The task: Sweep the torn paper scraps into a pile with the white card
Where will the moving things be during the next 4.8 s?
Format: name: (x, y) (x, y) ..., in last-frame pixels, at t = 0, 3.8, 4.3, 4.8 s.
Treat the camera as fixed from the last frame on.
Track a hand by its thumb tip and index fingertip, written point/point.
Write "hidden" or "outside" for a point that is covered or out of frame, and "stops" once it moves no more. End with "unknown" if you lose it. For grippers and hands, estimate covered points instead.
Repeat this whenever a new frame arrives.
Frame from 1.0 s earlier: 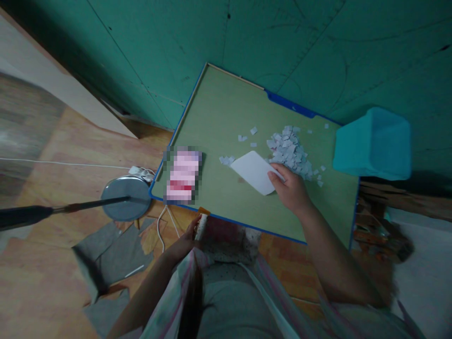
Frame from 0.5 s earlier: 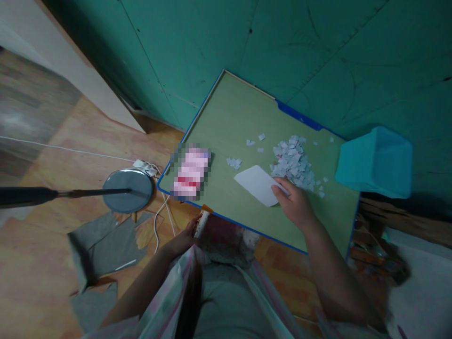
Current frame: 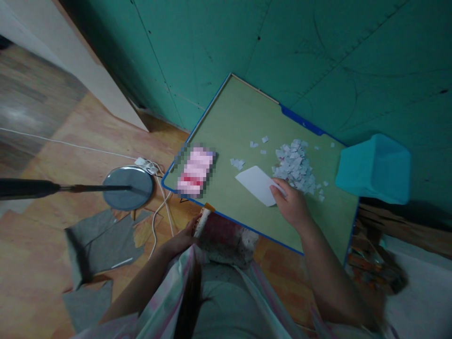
white card: (258, 185) (239, 193) (279, 196) (291, 218)
right hand: (272, 186)/(267, 181) (252, 186)/(244, 182) (295, 199)/(291, 192) (306, 224)/(302, 218)

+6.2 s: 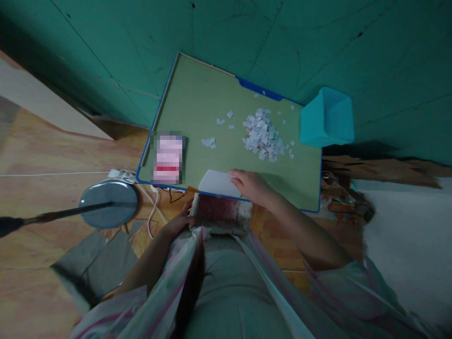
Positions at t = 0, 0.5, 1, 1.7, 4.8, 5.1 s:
white card: (220, 184) (227, 179) (252, 173) (271, 146) (260, 143) (263, 142)
pile of torn paper scraps: (263, 135) (263, 135) (263, 135) (262, 134) (249, 136) (249, 137)
right hand: (231, 180)/(225, 176) (245, 181)/(239, 177) (263, 188)/(255, 181) (276, 157)/(270, 146) (274, 151)/(263, 144) (275, 151)/(264, 144)

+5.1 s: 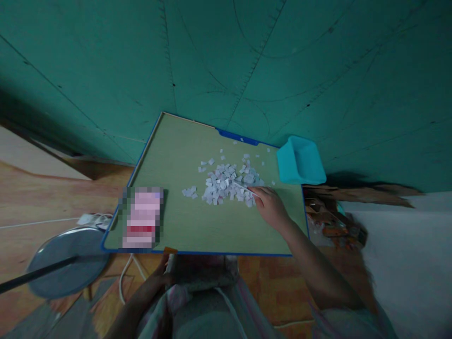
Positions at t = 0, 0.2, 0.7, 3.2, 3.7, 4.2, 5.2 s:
white card: (244, 187) (246, 195) (256, 196) (239, 213) (238, 206) (242, 211) (244, 213)
left hand: (175, 279)/(174, 248) (175, 278)/(172, 249) (174, 281)/(174, 249) (172, 289)/(182, 253) (173, 287)/(178, 249) unknown
right hand: (257, 196)/(245, 189) (257, 202)/(248, 196) (262, 205)/(257, 197) (256, 224)/(243, 217) (255, 218)/(242, 210) (258, 221)/(246, 213) (259, 221)/(248, 214)

